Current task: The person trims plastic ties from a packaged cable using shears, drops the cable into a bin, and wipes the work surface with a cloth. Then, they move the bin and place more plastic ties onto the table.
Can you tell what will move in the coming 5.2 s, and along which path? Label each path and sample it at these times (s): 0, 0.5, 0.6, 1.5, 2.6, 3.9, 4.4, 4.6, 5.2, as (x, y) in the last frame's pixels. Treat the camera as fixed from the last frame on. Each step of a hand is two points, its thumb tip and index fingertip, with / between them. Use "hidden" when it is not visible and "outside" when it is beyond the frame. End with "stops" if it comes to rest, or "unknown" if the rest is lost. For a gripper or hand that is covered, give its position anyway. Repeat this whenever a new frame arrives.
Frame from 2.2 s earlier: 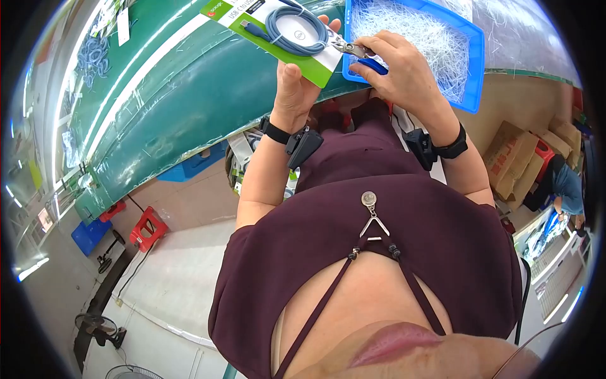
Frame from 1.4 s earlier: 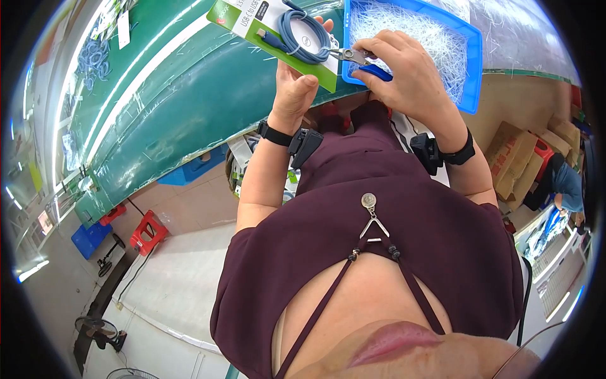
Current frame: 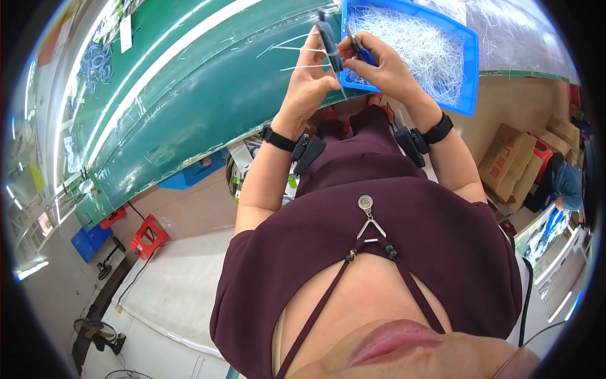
blue cable on green-white card: (329, 43) (323, 33) (344, 35) (343, 38) (373, 34) (376, 50) (376, 52) (376, 50) (372, 49)
blue-handled shears: (358, 47) (365, 45) (390, 86) (421, 72) (413, 48) (407, 84) (406, 84) (403, 83) (402, 81)
left hand: (339, 82)/(325, 33) (329, 71)/(316, 34) (322, 67)/(316, 35) (339, 51)/(350, 47) (370, 49)/(374, 42) (385, 79)/(377, 61) stops
right hand: (347, 63)/(343, 48) (353, 63)/(351, 43) (361, 62)/(355, 42) (421, 62)/(412, 56) (413, 56)/(424, 37) (405, 91)/(413, 79) (403, 91)/(410, 82) (402, 91)/(409, 82) (400, 88)/(405, 80)

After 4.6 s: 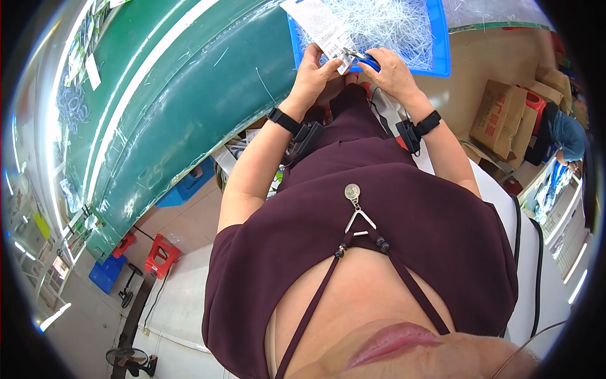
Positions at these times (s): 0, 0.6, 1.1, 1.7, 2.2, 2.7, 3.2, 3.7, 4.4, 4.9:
blue cable on green-white card: (322, 30) (319, 30) (320, 31) (319, 26) (320, 31) (292, 34) (214, 184) (292, 224) (331, 298) (309, 326)
blue-handled shears: (361, 57) (359, 55) (358, 55) (342, 49) (342, 49) (366, 27) (290, 59) (254, 102) (256, 109) (275, 113)
left hand: (339, 59)/(329, 43) (336, 57)/(327, 41) (338, 58)/(328, 42) (339, 64)/(325, 49) (339, 65)/(330, 51) (285, 59)/(292, 48) (221, 203)/(226, 197) (289, 242)/(294, 240) (339, 305)/(338, 301) (245, 340)/(244, 336)
right hand: (360, 66)/(368, 55) (357, 63)/(363, 53) (357, 63)/(365, 53) (341, 57)/(347, 41) (342, 56)/(349, 42) (366, 28)/(357, 33) (289, 58)/(288, 64) (251, 104)/(256, 105) (255, 111)/(262, 113) (276, 114)/(282, 119)

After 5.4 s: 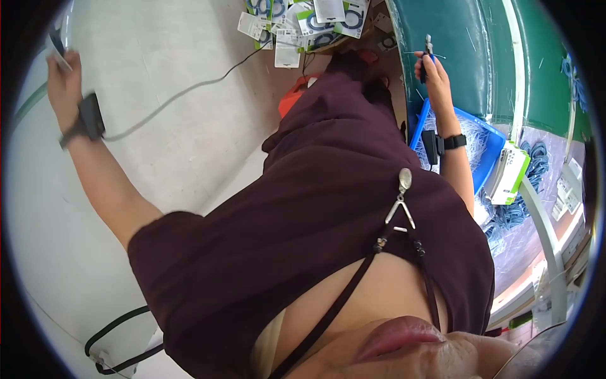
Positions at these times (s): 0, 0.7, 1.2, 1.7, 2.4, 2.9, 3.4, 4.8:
blue cable on green-white card: (59, 45) (146, 22) (161, 27) (169, 3) (234, 2) (287, 14) stops
blue-handled shears: (427, 56) (414, 45) (417, 45) (423, 48) (403, 46) (376, 24) (347, 16) hidden
cardboard box of packaged cables: (308, 21) (308, 21) (308, 21) (308, 21) (308, 21) (308, 21) outside outside
left hand: (56, 58)/(65, 52) (136, 40)/(145, 35) (151, 30)/(160, 25) (152, 20)/(162, 16) (213, 14)/(217, 13) (237, 54)/(256, 57) (244, 32)/(257, 31) (266, 6)/outside
right hand: (428, 58)/(416, 55) (413, 46)/(405, 46) (413, 45)/(413, 46) (415, 46)/(417, 48) (393, 47)/(397, 42) (373, 12)/(372, 18) (348, 6)/(345, 10) outside

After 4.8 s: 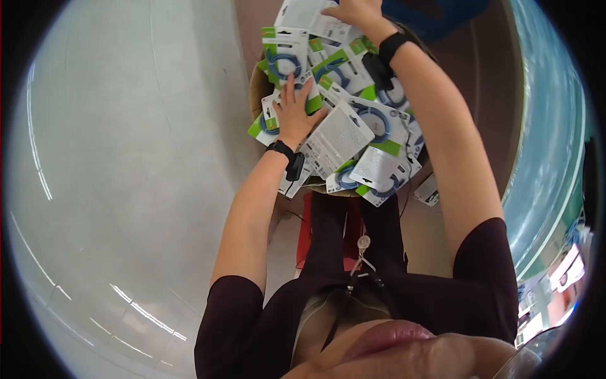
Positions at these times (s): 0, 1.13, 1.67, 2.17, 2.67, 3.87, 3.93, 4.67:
blue-handled shears: hidden hidden (250, 103) hidden hidden (396, 159) (394, 154) (384, 185)
cardboard box of packaged cables: (339, 109) (291, 140) (298, 122) (317, 120) (325, 137) (326, 115) (333, 119) (361, 103)
blue cable on green-white card: hidden (263, 136) (263, 136) (263, 136) hidden hidden hidden (305, 119)
left hand: (326, 108)/(311, 80) (244, 187)/(237, 178) (269, 116)/(246, 107) (274, 79)/(269, 66) (300, 97)/(283, 77) (278, 130)/(279, 118) (277, 124)/(277, 111) (295, 127)/(284, 124)
right hand: (331, 10)/outside (239, 56)/(231, 52) (251, 90)/(239, 90) (270, 20)/(275, 12) (358, 53)/(371, 51) (393, 143)/(392, 139) (390, 138)/(388, 135) (385, 178)/(383, 174)

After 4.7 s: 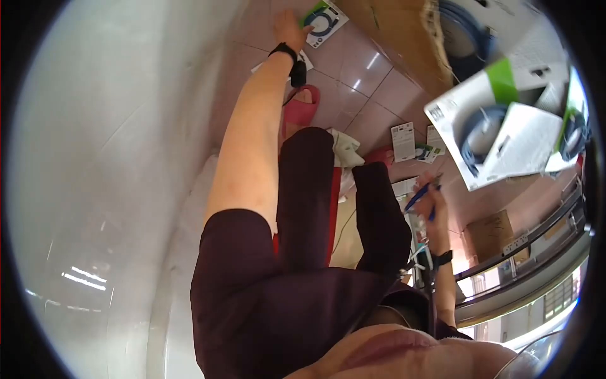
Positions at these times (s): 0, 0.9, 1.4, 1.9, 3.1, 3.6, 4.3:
blue-handled shears: (424, 192) (400, 202) (394, 270) (405, 268) (381, 158) (375, 156) (387, 146)
blue cable on green-white card: (323, 22) (275, 79) hidden hidden hidden hidden hidden
blue cable on green-white card: (282, 64) (275, 51) hidden hidden hidden hidden hidden
blue cable on green-white card: (403, 142) (403, 142) (403, 142) (403, 142) (397, 139) (412, 147) (433, 141)
blue cable on green-white card: (427, 153) (427, 153) (427, 153) (427, 153) (427, 153) (411, 139) hidden
left hand: (308, 23)/(291, 11) (261, 90)/(256, 71) unknown
right hand: (435, 187)/(428, 175) (402, 191)/(399, 181) (401, 264)/(398, 246) (414, 266)/(411, 251) (403, 144)/(414, 137) (427, 154)/(425, 155) (441, 148)/(444, 143)

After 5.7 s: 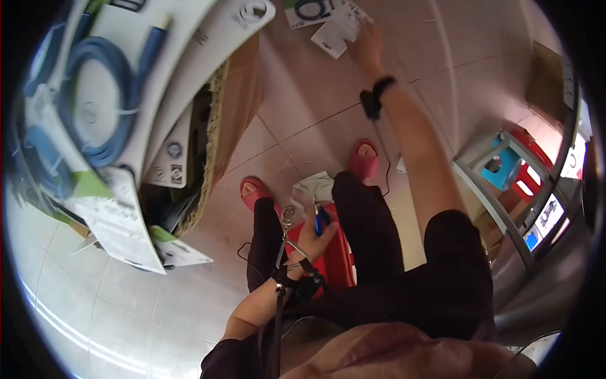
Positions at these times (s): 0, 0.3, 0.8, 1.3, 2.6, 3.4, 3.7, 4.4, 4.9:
blue-handled shears: (319, 216) (319, 221) (323, 214) (313, 223) hidden (307, 242) (321, 242) outside outside
blue cable on green-white card: (309, 10) (320, 26) (335, 51) (336, 58) hidden hidden hidden hidden hidden
blue cable on green-white card: (413, 153) (413, 153) (413, 153) (413, 153) (413, 153) (416, 141) (421, 137) hidden hidden
blue cable on green-white card: (425, 162) (425, 162) (425, 162) (425, 162) (425, 162) (427, 158) (411, 150) hidden hidden
left hand: (332, 226)/(325, 208) (334, 231)/(327, 209) (340, 226)/(335, 207) (329, 234)/(327, 218) (337, 244)/(340, 235) (316, 248)/(321, 233) (331, 246)/(335, 232) outside outside
right hand: (347, 38)/(357, 20) (312, 25)/outside (349, 55)/(319, 29) (348, 56)/(337, 37) (50, 289)/(44, 234) (404, 156)/(408, 155) (423, 157)/(414, 152) unknown

